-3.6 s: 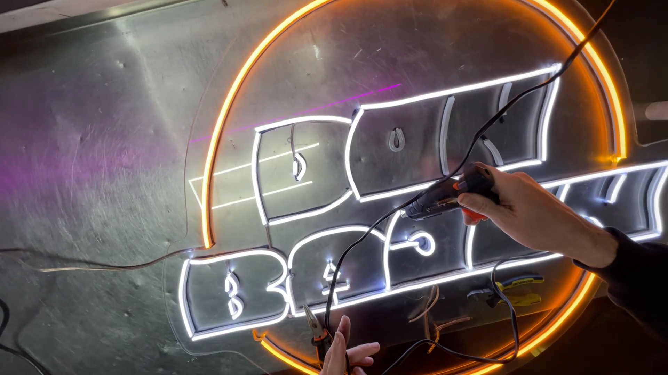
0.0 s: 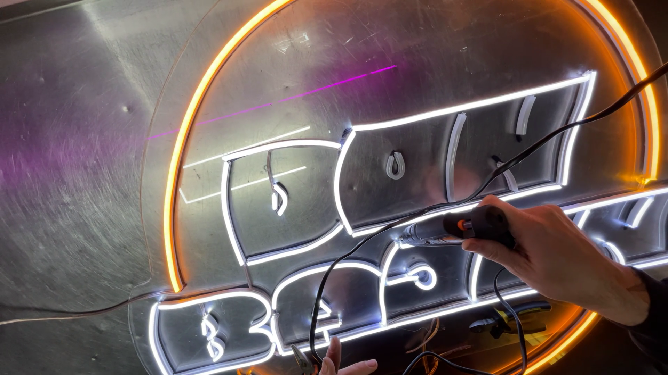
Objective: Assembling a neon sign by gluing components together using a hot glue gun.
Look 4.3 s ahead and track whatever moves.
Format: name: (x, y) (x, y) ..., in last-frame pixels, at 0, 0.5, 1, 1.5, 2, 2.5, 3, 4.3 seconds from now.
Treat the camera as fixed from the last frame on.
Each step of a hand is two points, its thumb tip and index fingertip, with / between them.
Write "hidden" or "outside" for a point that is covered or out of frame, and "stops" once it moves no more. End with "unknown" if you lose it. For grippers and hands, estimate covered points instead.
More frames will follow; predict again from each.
black hot glue gun: (461, 226) (462, 229) (463, 223) (458, 221) (461, 223) (461, 231) (463, 242) (463, 251)
left hand: (325, 358)/(359, 354) (327, 360)/(361, 355) (322, 355)/(353, 345) (322, 355)/(353, 347) (325, 358)/(357, 351) (328, 362)/(359, 350) (328, 359)/(357, 349) (324, 352)/(344, 336)
right hand: (464, 248)/(476, 230) (464, 250)/(477, 236) (467, 241)/(477, 227) (463, 230)/(473, 233) (474, 236)/(466, 229) (462, 252)/(472, 237) (473, 262)/(492, 249) (459, 274)/(466, 256)

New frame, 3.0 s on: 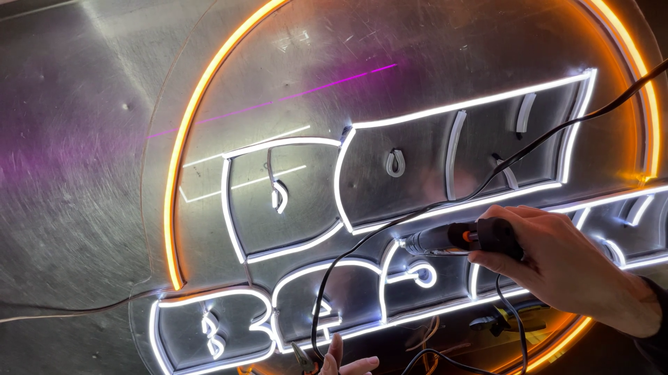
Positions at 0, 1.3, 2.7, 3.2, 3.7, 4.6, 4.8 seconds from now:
black hot glue gun: (464, 239) (464, 248) (460, 261) (463, 227) (464, 225) (464, 224) (467, 219)
left hand: (329, 356)/(358, 346) (325, 349)/(345, 334) (325, 352)/(345, 330) (325, 350)/(341, 328) (324, 349)/(350, 334) (322, 350)/(357, 346) (322, 355)/(353, 344)
right hand: (474, 258)/(492, 246) (460, 271)/(467, 253) (455, 285)/(460, 249) (466, 248)/(468, 237) (468, 245)/(468, 231) (469, 242)/(477, 241) (471, 238)/(473, 233)

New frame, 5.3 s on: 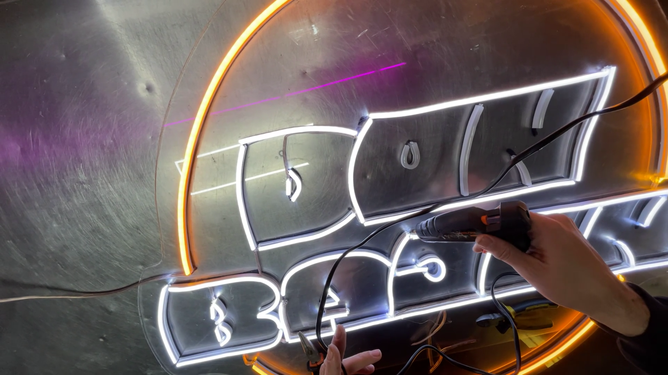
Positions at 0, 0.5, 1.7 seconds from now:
black hot glue gun: (476, 224) (480, 231) (466, 282)
right hand: (479, 242)/(483, 236) (486, 253)/(496, 252) (469, 300)/(474, 259)

